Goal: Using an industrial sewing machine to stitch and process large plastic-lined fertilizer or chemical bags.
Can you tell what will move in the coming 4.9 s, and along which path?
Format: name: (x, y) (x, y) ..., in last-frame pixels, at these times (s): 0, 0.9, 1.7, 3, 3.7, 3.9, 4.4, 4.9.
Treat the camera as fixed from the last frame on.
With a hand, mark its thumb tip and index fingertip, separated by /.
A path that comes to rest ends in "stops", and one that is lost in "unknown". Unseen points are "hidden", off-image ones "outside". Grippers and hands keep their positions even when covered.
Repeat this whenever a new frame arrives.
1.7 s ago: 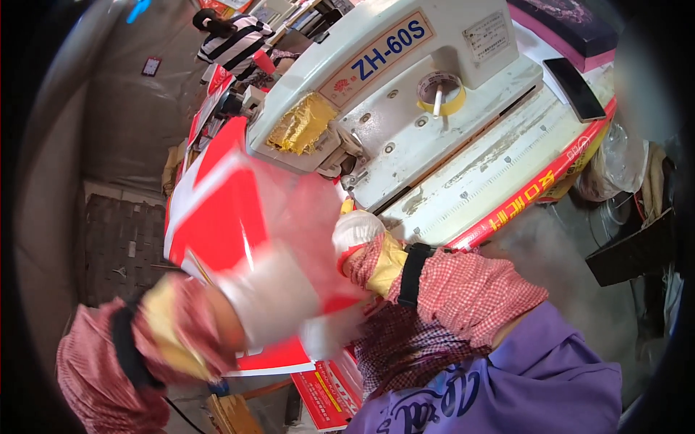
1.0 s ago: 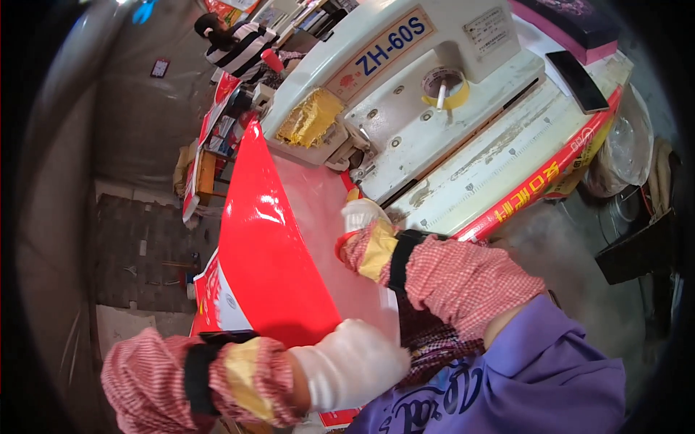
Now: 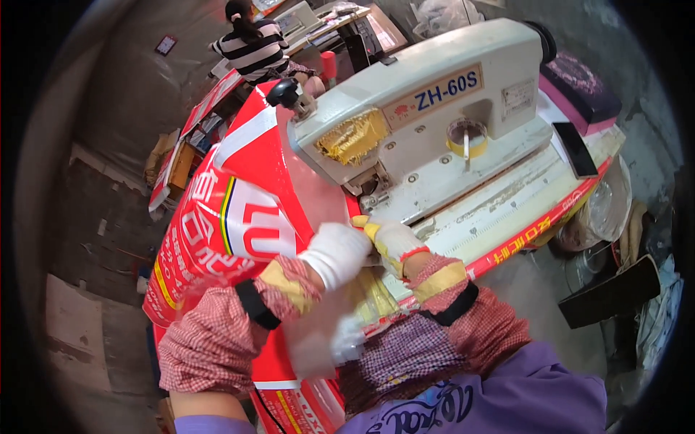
red and white LUXI fertilizer bag with plastic liner: (244, 212) (203, 333) (253, 426) outside stops
red and white LUXI fertilizer bag with plastic liner: (271, 360) (271, 360) (271, 360) (271, 360) (171, 347) (159, 354) (165, 339) (158, 339)
left hand: (357, 254)/(355, 252) (187, 380)/(180, 375) outside (271, 382)/(257, 378) (268, 319)/(272, 309) (200, 338)/(209, 328) (235, 385)/(241, 384) (238, 317)/(232, 298)
right hand: (359, 237)/(346, 229) (269, 433)/(280, 430) (287, 386)/(290, 370) (323, 387)/(320, 384) (285, 314)/(295, 311) (307, 326)/(316, 325) (282, 382)/(275, 379) (232, 287)/(245, 254)

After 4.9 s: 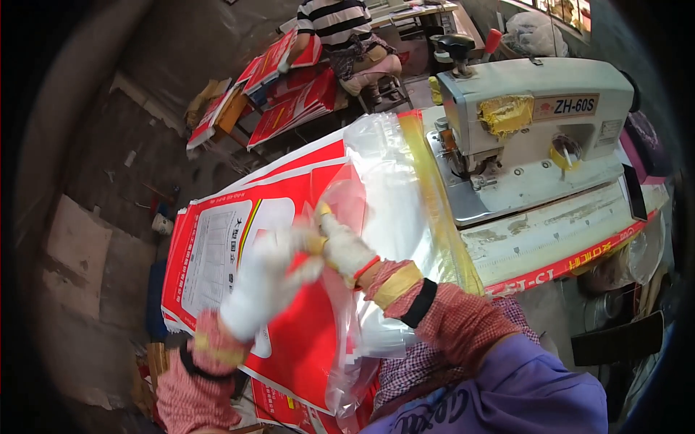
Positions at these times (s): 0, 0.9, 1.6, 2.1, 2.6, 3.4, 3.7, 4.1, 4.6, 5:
red and white LUXI fertilizer bag with plastic liner: (271, 282) (275, 309) (263, 282) (307, 277) (313, 287) (369, 295) (362, 298) (369, 290) (351, 244) (333, 198)
left hand: (317, 270)/(317, 245) (333, 188)/(332, 188) (267, 45)/(261, 46) (321, 63)/(313, 64) (329, 70)/(326, 67) (443, 155)/(449, 150) (433, 164)/(439, 157) (443, 164)/(441, 156) (402, 105)/(401, 105) (457, 262)/(454, 233)
right hand: (303, 234)/(322, 201) (296, 270)/(297, 240) (315, 366)/(301, 359) (500, 245)/(520, 217) (452, 291)/(451, 282) (523, 320)/(513, 309) (525, 331)/(523, 312) (517, 328)/(519, 327) (463, 201)/(458, 194) (450, 205)/(443, 199)

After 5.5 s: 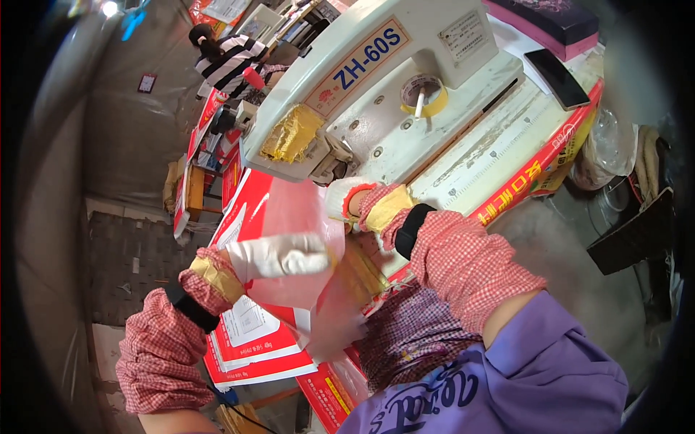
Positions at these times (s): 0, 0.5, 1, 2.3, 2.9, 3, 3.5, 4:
red and white LUXI fertilizer bag with plastic liner: (271, 233) (262, 242) (260, 234) (268, 266) (257, 232) (271, 226) (269, 245) (275, 253)
left hand: (325, 259)/(327, 261) (334, 264)/(331, 254) (318, 294)/(324, 265) (337, 373)/(339, 366) (301, 313)/(282, 305) (254, 291)/(253, 290) (314, 344)/(304, 341) (396, 363)/(384, 350)
right hand: (341, 218)/(339, 207) (339, 219)/(341, 211) (356, 210)/(355, 204) (340, 220)/(342, 208) (351, 231)/(355, 227) (357, 236)/(362, 231) (340, 234)/(340, 224) (340, 234)/(342, 228)

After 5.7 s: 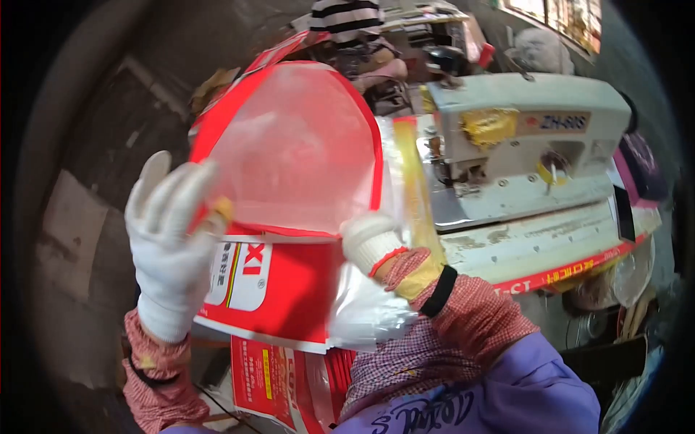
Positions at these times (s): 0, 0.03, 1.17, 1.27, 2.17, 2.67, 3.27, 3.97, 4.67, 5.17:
red and white LUXI fertilizer bag with plastic liner: (282, 157) (280, 160) (249, 340) (247, 340) (277, 385) (295, 369) (263, 390) stops
red and white LUXI fertilizer bag with plastic liner: (266, 277) (266, 277) (266, 277) (266, 277) (266, 277) (266, 277) (266, 277) (250, 262) (227, 269) (234, 266)
left hand: (207, 212)/(215, 202) (195, 225)/(200, 213) (254, 426)/(262, 418) (251, 426)/(260, 417) outside outside (329, 330)/(320, 317) (319, 281)/(324, 275) (253, 284)/(259, 278) (293, 398)/(301, 395)
right hand: (355, 236)/(357, 236) (339, 250)/(346, 252) (364, 327)/(353, 313) (369, 325)/(359, 313) (328, 328)/(332, 328) (356, 325)/(352, 326) (354, 363)/(350, 361) (333, 287)/(342, 280) (301, 349)/(292, 343) (337, 180)/(328, 177)

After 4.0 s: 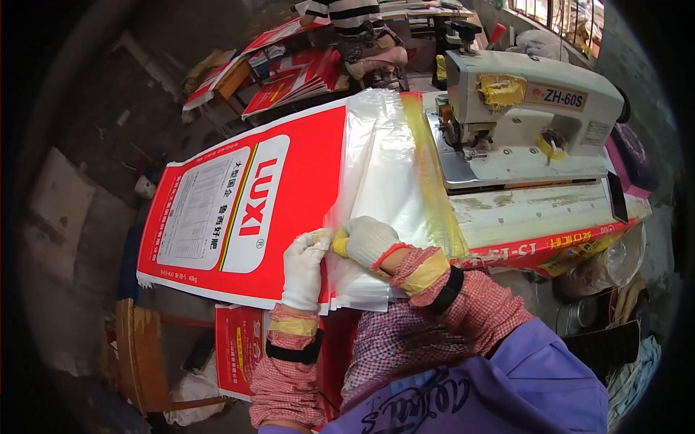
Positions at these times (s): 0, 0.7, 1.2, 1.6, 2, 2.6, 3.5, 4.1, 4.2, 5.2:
red and white LUXI fertilizer bag with plastic liner: (258, 206) (235, 207) (241, 206) (274, 215) (283, 238) (283, 199) (326, 237) (402, 224) (458, 214) (457, 184)
left hand: (325, 238)/(330, 233) (257, 234)/(264, 229) (295, 372)/(304, 369) (307, 171)/(312, 150) (338, 177)/(341, 176) (295, 33)/(292, 35) (335, 26)/(326, 29) (394, 91)/(390, 88) (438, 126)/(437, 122) (433, 121)/(428, 107)
right hand: (340, 245)/(348, 240) (306, 313)/(295, 307) (347, 139)/(337, 136) (307, 166)/(320, 152) (292, 236)/(290, 218) (290, 313)/(282, 308) (447, 240)/(452, 200) (435, 257)/(428, 252) (487, 301)/(476, 293) (492, 278)/(489, 257)

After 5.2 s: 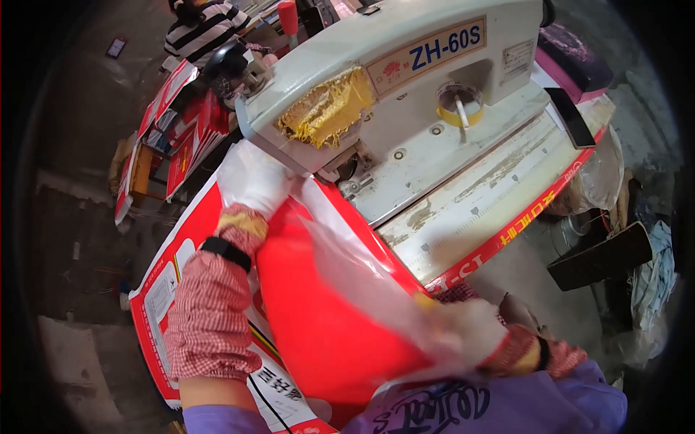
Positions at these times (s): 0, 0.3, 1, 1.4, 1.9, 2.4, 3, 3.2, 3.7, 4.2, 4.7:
red and white LUXI fertilizer bag with plastic liner: (309, 309) (265, 279) (265, 278) (249, 271) (252, 291) (221, 251) (231, 268) (232, 255) (251, 301) (237, 278) (222, 254)
left hand: (287, 167)/(276, 152) (220, 115)/(224, 104) (349, 333)/(338, 322) (312, 339)/(276, 325) (418, 409)/(414, 404) (369, 373)/(368, 359) (292, 405)/(332, 378) (271, 375)/(304, 353) (383, 433)/(379, 430) (367, 415)/(362, 408) (389, 387)/(385, 382)
right hand: (429, 325)/(419, 300) (364, 212)/(344, 205) (330, 223)/(328, 218) (318, 224)/(316, 219) (341, 270)/(344, 257) (329, 250)/(330, 227) (331, 246)/(335, 238) (326, 244)/(330, 238) (327, 245)/(331, 248) (328, 251)/(330, 249) (329, 264)/(331, 257)

